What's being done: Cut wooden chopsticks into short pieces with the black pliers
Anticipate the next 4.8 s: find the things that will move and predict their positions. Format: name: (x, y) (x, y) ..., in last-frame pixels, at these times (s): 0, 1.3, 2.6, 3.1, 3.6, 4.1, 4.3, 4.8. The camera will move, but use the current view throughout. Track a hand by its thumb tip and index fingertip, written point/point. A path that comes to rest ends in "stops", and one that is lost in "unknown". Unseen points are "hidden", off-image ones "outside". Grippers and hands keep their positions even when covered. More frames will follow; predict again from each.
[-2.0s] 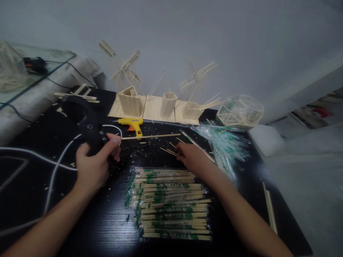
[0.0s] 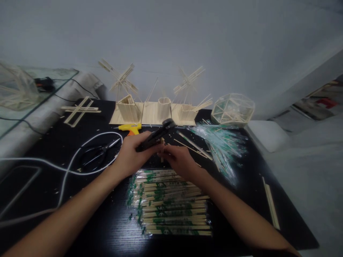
black cutting pliers: (154, 136) (150, 143) (129, 141) (144, 154) (144, 153) (143, 155) (144, 155) (142, 161)
bare wooden chopstick: (162, 151) (163, 156) (158, 152) (172, 176) (156, 153) (156, 152) (155, 152) (150, 160)
shortened wooden chopstick: (163, 151) hidden (180, 148) (180, 154) stops
left hand: (162, 145)/(161, 144) (147, 152)/(141, 137) (133, 148)/(131, 142) (140, 159)/(138, 172) (141, 160)/(140, 163) (142, 160)/(139, 169) (141, 161)/(139, 167) (136, 169)/(141, 162)
right hand: (160, 154)/(161, 159) (160, 152)/(160, 155) (172, 147)/(172, 144) (164, 161)/(166, 162) (155, 155)/(156, 158) (155, 155)/(159, 161) (156, 155)/(159, 162) (153, 162)/(158, 169)

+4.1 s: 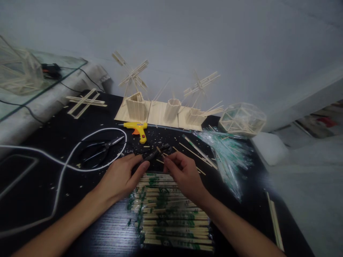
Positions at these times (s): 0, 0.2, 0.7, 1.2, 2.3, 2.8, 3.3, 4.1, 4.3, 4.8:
black cutting pliers: (149, 156) (149, 157) (147, 164) (147, 164) (152, 167) (153, 157) (152, 156) (150, 153) (152, 157) (153, 158)
bare wooden chopstick: (163, 156) (164, 156) (159, 164) (159, 164) (185, 207) (232, 138) (237, 138) (169, 156) (171, 157) hidden
left hand: (147, 163)/(142, 171) (146, 163)/(143, 169) (142, 172)/(146, 164) (143, 171)/(146, 165) (151, 172)/(141, 184) (149, 163)/(139, 175) (149, 162)/(140, 174) (146, 162)/(142, 165) (148, 165)/(143, 160) (151, 167)/(142, 160)
right hand: (163, 159)/(166, 166) (164, 159)/(167, 167) (164, 168)/(167, 176) (163, 167)/(161, 176) (167, 178)/(159, 160) (244, 122)/(255, 116) (243, 123)/(253, 121) (168, 156)/(164, 156) (169, 154)/(167, 163) (168, 155)/(166, 162)

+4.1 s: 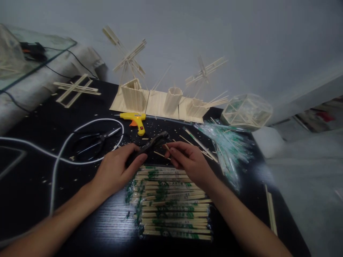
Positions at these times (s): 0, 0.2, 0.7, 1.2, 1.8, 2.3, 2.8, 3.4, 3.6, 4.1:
black cutting pliers: (148, 146) (151, 150) stops
left hand: (144, 155)/(140, 158) (147, 159)/(141, 153) (150, 161)/(140, 153) (150, 161)/(140, 155) (151, 160)/(141, 154) (149, 161)/(141, 153) stops
right hand: (168, 149)/(163, 149) (169, 148)/(167, 157) (168, 148)/(166, 155) (168, 148)/(165, 155) (168, 149)/(166, 154) (168, 150)/(167, 156) stops

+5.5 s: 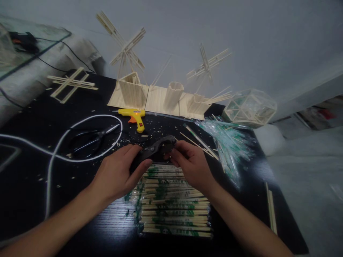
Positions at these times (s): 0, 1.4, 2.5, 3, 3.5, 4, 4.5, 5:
left hand: (148, 160)/(142, 156) (149, 161)/(142, 158) (149, 163)/(146, 156) (149, 164)/(140, 167) (150, 164)/(140, 166) (150, 163)/(140, 169) (150, 165)/(142, 165) (151, 165)/(140, 169)
right hand: (168, 148)/(166, 155) (166, 152)/(167, 159) (168, 151)/(167, 162) (170, 152)/(168, 158) (169, 153)/(168, 156) (170, 153)/(168, 157) (170, 151)/(170, 162) (171, 152)/(167, 159)

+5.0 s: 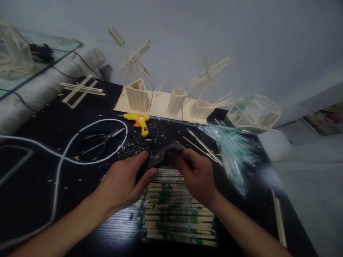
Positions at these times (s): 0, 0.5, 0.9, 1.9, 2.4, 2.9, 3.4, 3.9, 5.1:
black cutting pliers: (158, 158) (157, 157) (144, 153) (155, 154) (157, 155) (155, 154) (157, 155) (148, 148) (136, 142)
bare wooden chopstick: hidden hidden (170, 149) hidden hidden hidden hidden (181, 146) (170, 158)
left hand: (155, 169)/(144, 173) (154, 168)/(145, 172) (141, 147)/(151, 174) (152, 163)/(142, 168) (153, 164)/(145, 154) (154, 163)/(147, 168) (154, 164)/(145, 162) (148, 156)/(143, 163) (129, 139)/(145, 153)
right hand: (176, 156)/(172, 163) (173, 156)/(172, 164) (174, 151)/(168, 156) (173, 152)/(172, 163) (173, 153)/(173, 166) (172, 152)/(174, 162) (173, 151)/(173, 163) (182, 144)/(177, 141) (173, 177)/(169, 176)

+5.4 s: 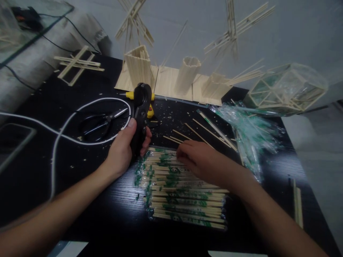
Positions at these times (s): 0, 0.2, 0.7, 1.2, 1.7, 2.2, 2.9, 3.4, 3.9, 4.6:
black cutting pliers: (140, 120) (141, 119) (139, 114) (119, 107) (110, 100) (125, 112) (152, 137) (134, 116) (97, 98) (134, 121)
pair of chopsticks in a green-printed wrapper: (177, 153) (177, 153) (175, 147) (164, 134) (165, 135) (168, 140) (167, 151) (168, 141) (166, 118) (166, 146)
left hand: (134, 118)/(151, 136) (138, 120)/(150, 135) (155, 134)/(147, 136) (143, 123)/(135, 129) (137, 116)/(134, 120) (149, 127)/(144, 131) (166, 149)/(162, 157) (153, 131)/(149, 135) (128, 111)/(126, 115) (157, 135)/(152, 141)
right hand: (181, 158)/(180, 162) (180, 160)/(179, 160) (183, 147)/(181, 151) (186, 142)/(184, 146) (189, 143)/(188, 150) (184, 145)/(185, 155) (170, 153)/(172, 163) (168, 147)/(175, 149) (196, 133)/(203, 141) (172, 153)/(175, 156)

